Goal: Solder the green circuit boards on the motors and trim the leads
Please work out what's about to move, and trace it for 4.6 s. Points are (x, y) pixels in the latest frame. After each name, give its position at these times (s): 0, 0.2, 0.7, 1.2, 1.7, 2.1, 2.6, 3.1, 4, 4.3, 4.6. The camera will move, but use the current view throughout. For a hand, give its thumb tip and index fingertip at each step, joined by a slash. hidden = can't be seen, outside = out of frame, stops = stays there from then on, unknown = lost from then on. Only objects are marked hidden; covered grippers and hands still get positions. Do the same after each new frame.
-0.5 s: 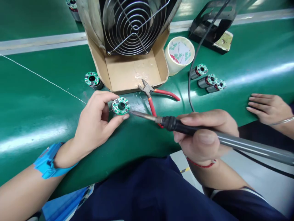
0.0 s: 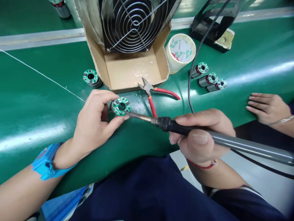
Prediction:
soldering iron: (204, 134) (194, 113) (181, 88) (182, 90) (209, 103) (189, 116) (171, 116) (164, 119) (137, 115) (181, 130) (186, 138)
thin solder wire: hidden hidden hidden hidden hidden hidden hidden hidden (27, 78) (36, 60) (44, 62)
motor with green circuit board: (120, 107) (118, 103) outside outside outside outside hidden hidden hidden hidden hidden
motor with green circuit board: (60, 7) (60, 7) (60, 7) outside (54, 94) (126, 121) (133, 129) (132, 128) (126, 111) stops
left hand: (124, 113)/(121, 100) (123, 111)/(115, 94) (17, 17)/outside (34, 13)/outside (73, 103)/(69, 92) (133, 131)/(134, 113) (140, 139)/(145, 117) (140, 138)/(143, 120) (108, 113)/(113, 107) (109, 112)/(118, 104) (109, 111)/(118, 105)

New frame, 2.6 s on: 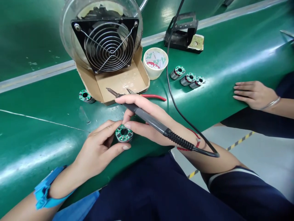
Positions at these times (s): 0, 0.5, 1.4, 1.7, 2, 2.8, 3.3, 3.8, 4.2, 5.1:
soldering iron: (147, 118) (143, 121) (126, 121) (158, 128) (165, 134) (164, 123) (164, 120) (166, 113) (177, 104) (154, 108)
red-handled cutters: (142, 96) (142, 96) (142, 96) (142, 96) (142, 96) (142, 96) (142, 96) (142, 96) (142, 96) (140, 108)
thin solder wire: (42, 120) (42, 120) (33, 107) (39, 95) (50, 97) (52, 117) (54, 117) (62, 114) (62, 113) (51, 115)
motor with green circuit board: (124, 134) (123, 133) (117, 119) (119, 119) (119, 119) (117, 119) (117, 119) (118, 120) (118, 119) (113, 121)
left hand: (130, 141)/(132, 122) (130, 141)/(130, 124) (103, 123)/(106, 118) (104, 122)/(111, 114) (104, 122)/(110, 115) (116, 123)/(119, 113) (116, 123)/(120, 112) (115, 123)/(123, 112) (116, 122)/(123, 112) (121, 124)/(118, 116)
right hand: (125, 125)/(115, 104) (122, 124)/(114, 111) (122, 120)/(107, 110) (139, 126)/(137, 116) (138, 132)/(140, 127) (138, 125)/(138, 121) (144, 120)/(144, 116) (138, 118)/(137, 116) (156, 101)/(153, 101) (150, 116)/(144, 104)

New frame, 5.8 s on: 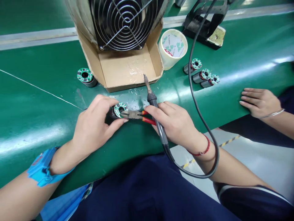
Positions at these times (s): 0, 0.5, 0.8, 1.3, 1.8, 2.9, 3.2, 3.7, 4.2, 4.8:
soldering iron: (157, 118) (167, 87) (182, 91) (183, 91) (203, 100) (160, 112) (161, 105) (136, 109) (175, 111) (194, 127)
red-handled cutters: (141, 116) (149, 83) (153, 86) stops
thin solder wire: (41, 89) outside outside outside outside outside outside (16, 86) (21, 81) (37, 88)
motor with green circuit board: (119, 111) (36, 19) (10, 3) outside outside outside hidden hidden hidden hidden
motor with green circuit board: (86, 77) (86, 77) (86, 77) (85, 80) (101, 105) (127, 125) (127, 120) (126, 106) (129, 105) (129, 105)
left hand: (123, 115)/(119, 105) (42, 23)/(26, 15) (28, 15)/(13, 5) (88, 88)/(89, 71) (106, 113)/(103, 96) (134, 135)/(136, 115) (133, 126)/(134, 111) (117, 119)/(115, 86) (116, 107)/(117, 109) (112, 107)/(114, 111)
right hand: (152, 115)/(145, 108) (151, 93)/(156, 78) (170, 80)/(168, 70) (168, 83)/(171, 68) (177, 95)/(190, 65) (136, 113)/(120, 88) (133, 115)/(130, 80) (125, 114)/(114, 95) (153, 104)/(152, 83) (156, 121)/(156, 113)

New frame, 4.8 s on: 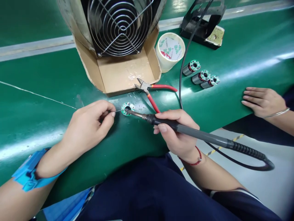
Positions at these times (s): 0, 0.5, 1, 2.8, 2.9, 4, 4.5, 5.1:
soldering iron: (191, 131) (193, 128) (184, 125) (167, 88) (166, 89) (179, 95) (178, 94) (201, 114)
thin solder wire: (39, 95) (45, 91) (50, 92) outside stops
motor with green circuit board: (127, 109) (128, 109) (128, 109) hidden (46, 47) outside stops
motor with green circuit board: outside outside outside outside outside (33, 56) (73, 62) (73, 62)
motor with green circuit board: outside outside outside outside outside outside outside (117, 114)
left hand: (111, 112)/(113, 115) (122, 114)/(128, 102) (122, 114)/(128, 103) unknown
right hand: (154, 125)/(154, 118) (155, 122)/(154, 115) (158, 120)/(156, 118) (154, 97)/(157, 84) (148, 97)/(155, 82) (166, 86)/(167, 70) (166, 85)/(166, 70) (167, 103)/(168, 81)

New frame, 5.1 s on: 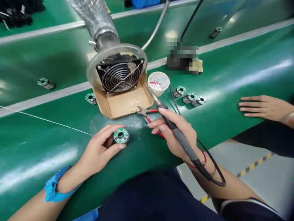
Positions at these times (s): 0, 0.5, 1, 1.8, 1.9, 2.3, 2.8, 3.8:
soldering iron: (179, 135) (155, 135) (149, 136) (134, 133) (142, 139) (173, 153) (174, 153) (170, 112)
thin solder wire: (46, 120) (46, 120) (46, 120) (61, 128) (63, 122) (71, 117) (73, 127) (74, 125)
motor with green circuit board: (121, 136) (130, 146) (131, 147) (127, 132) stops
left hand: (123, 142)/(124, 128) (136, 153)/(137, 138) (136, 154)/(137, 140) (114, 134)/(116, 132) (114, 134)/(118, 134) (115, 135)/(120, 131) (124, 136)/(128, 126) (126, 136)/(128, 123)
right hand: (157, 126)/(153, 113) (134, 137)/(127, 119) (131, 139)/(124, 124) (130, 134)/(119, 125) (134, 137)/(123, 126) (147, 147)/(149, 141) (146, 146)/(148, 142) (161, 111)/(159, 98)

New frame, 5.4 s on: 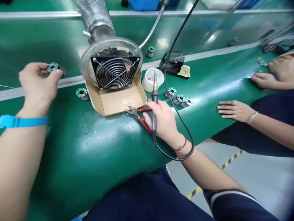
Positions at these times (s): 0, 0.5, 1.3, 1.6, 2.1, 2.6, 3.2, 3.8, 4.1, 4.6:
soldering iron: (154, 109) (156, 90) (176, 127) (158, 134) (144, 133) (143, 137) (142, 137) (137, 139) (165, 146) (166, 145)
thin solder wire: (7, 87) (7, 87) (7, 87) (7, 87) (7, 87) (7, 87) (7, 87) (48, 116) (59, 102) (61, 117)
motor with green circuit board: (83, 94) (83, 94) (82, 109) (117, 138) (122, 144) (122, 144) (121, 143) (118, 131) stops
motor with green circuit board: hidden (37, 68) (19, 77) (19, 77) (19, 77) hidden hidden hidden hidden hidden
right hand: (144, 112)/(144, 103) (152, 95)/(148, 87) (155, 113)/(159, 103) (138, 127)/(132, 114) (122, 136)/(116, 120) (123, 136)/(116, 124) (122, 139)/(116, 123) (126, 135)/(116, 125) (141, 143)/(140, 135) (140, 143)/(138, 136)

